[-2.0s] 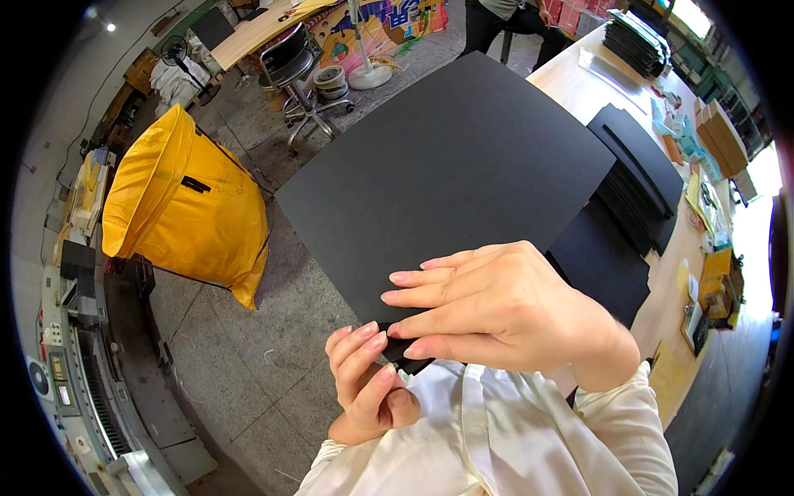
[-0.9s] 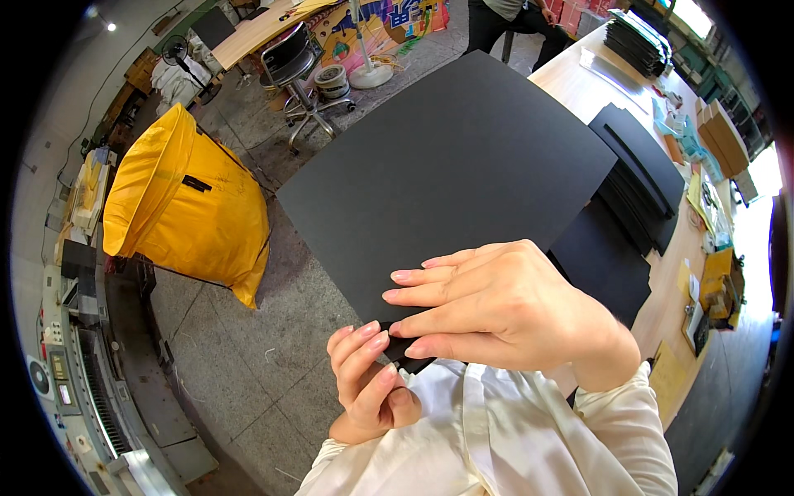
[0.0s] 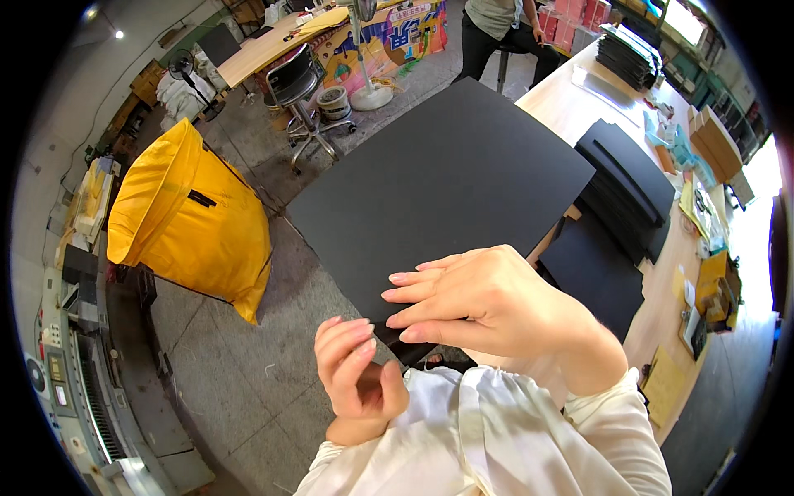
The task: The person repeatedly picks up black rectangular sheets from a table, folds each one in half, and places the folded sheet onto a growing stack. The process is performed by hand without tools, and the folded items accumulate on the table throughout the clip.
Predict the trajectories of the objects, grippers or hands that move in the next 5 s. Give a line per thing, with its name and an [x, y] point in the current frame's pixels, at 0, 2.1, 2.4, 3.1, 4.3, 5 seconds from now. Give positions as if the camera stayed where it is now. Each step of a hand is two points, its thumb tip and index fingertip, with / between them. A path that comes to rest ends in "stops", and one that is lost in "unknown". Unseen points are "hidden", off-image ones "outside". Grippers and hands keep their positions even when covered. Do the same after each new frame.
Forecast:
bundle of black sheets: [439, 206] [437, 212] [436, 213] [435, 214] [649, 459] [613, 415]
left hand: [381, 370]/[367, 342] [416, 380]/[385, 340] [417, 383]/[385, 341] [416, 383]/[385, 340] [583, 397]/[592, 387] [583, 392]/[591, 361]
right hand: [414, 335]/[411, 322] [422, 334]/[412, 318] [422, 334]/[412, 318] [422, 337]/[415, 320] [615, 450]/[629, 439] [608, 445]/[625, 454]

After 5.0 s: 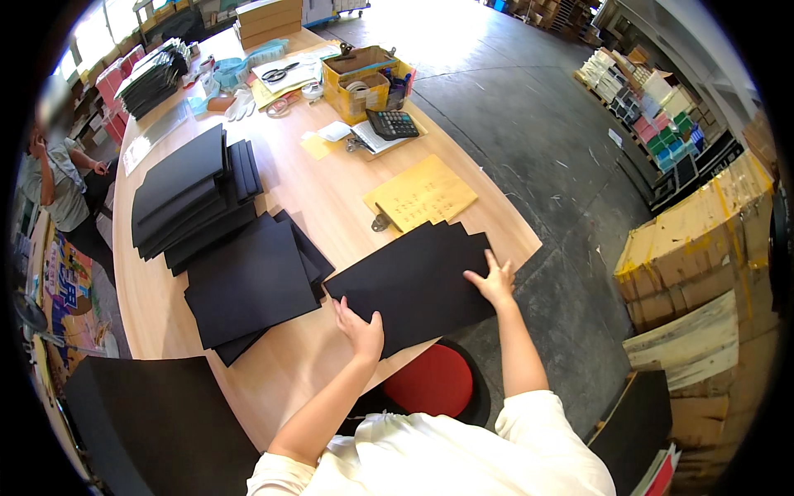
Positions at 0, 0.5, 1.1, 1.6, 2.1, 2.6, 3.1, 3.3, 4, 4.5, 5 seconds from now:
bundle of black sheets: [416, 283] [431, 296] [439, 310] [403, 323] [312, 292] [248, 288] [204, 311] stops
black rectangular sheet: [94, 428] [94, 428] [94, 428] [94, 428] [94, 428] [94, 428] [94, 428] [94, 428] hidden [115, 495] [115, 495]
left hand: [374, 314]/[341, 298] [391, 316]/[366, 297] [384, 315]/[359, 294] [353, 348]/[339, 327] [285, 333]/[254, 320] [230, 325]/[199, 322] [236, 346]/[197, 332] [239, 440]/[212, 439] outside outside outside
right hand: [465, 277]/[490, 249] [480, 300]/[499, 289] [494, 316]/[492, 299] [451, 316]/[449, 308] [369, 264]/[375, 222] [285, 252]/[293, 218] [247, 254]/[234, 221] [142, 361]/[121, 355] outside outside outside

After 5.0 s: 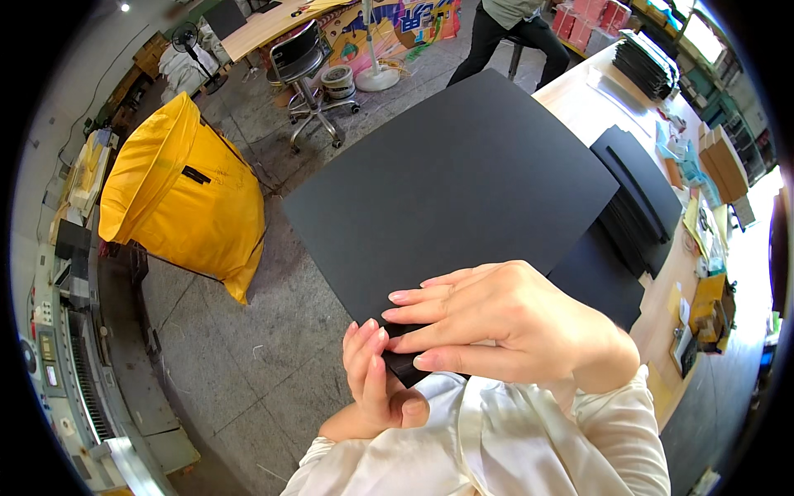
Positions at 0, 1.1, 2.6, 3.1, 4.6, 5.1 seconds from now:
black rectangular sheet: [449, 208] [451, 208] [451, 205] [451, 205] [530, 197] [673, 347]
left hand: [407, 410]/[372, 354] [408, 413]/[390, 376] [405, 404]/[385, 380] [398, 412]/[381, 384] [361, 361]/[373, 358] [461, 464]/[451, 468]

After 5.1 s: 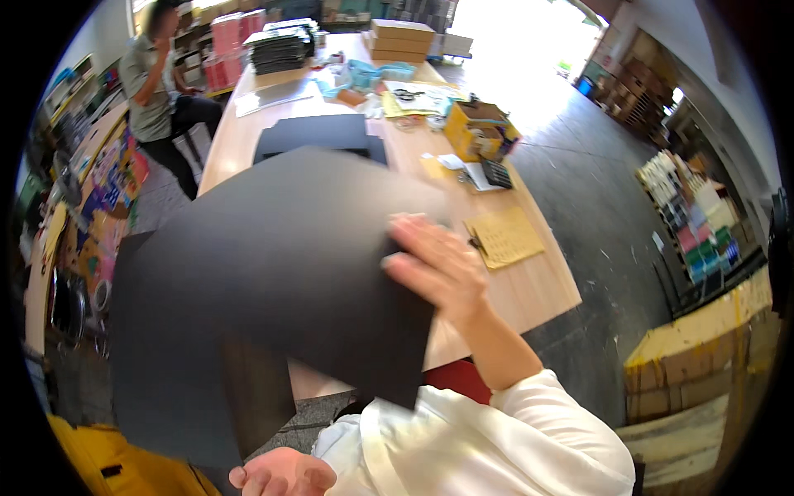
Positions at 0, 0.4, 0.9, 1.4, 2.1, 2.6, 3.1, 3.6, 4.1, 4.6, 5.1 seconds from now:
black rectangular sheet: [316, 258] [492, 301] [486, 294] stops
black rectangular sheet: [164, 360] [164, 360] [164, 360] [159, 360] [152, 354] stops
left hand: [309, 476]/[301, 484] [340, 419]/[342, 416] outside [232, 494]/[221, 483] [250, 478]/[206, 461] [251, 479]/[209, 466] [253, 480]/[210, 468] [256, 473]/[220, 468] [258, 485]/[216, 474] [256, 482]/[216, 469] unknown
right hand: [403, 281]/[384, 265] [503, 335]/[487, 319] [315, 371]/[294, 368] [243, 446]/[211, 439] [203, 438]/[201, 430] [209, 437]/[200, 431] stops

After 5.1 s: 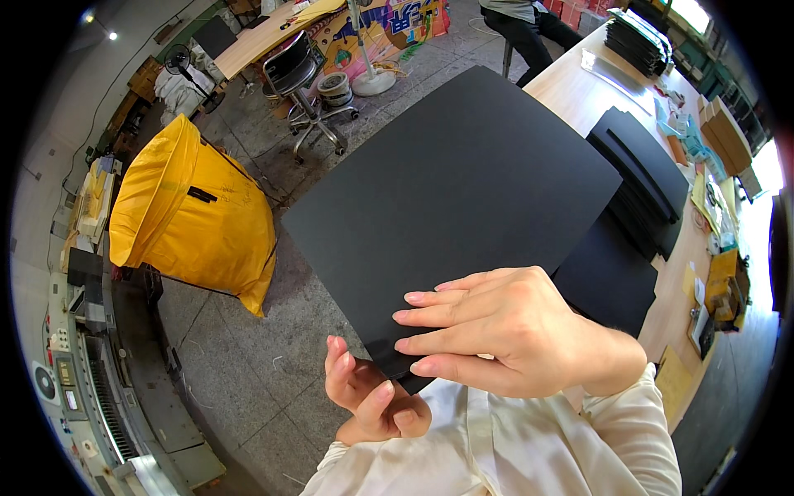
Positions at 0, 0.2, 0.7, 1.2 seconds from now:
black rectangular sheet: [452, 208] [451, 208] [451, 208] [503, 203]
right hand: [430, 363]/[417, 341] [430, 362]/[417, 341] [430, 362]/[417, 341] [433, 344]/[410, 319]

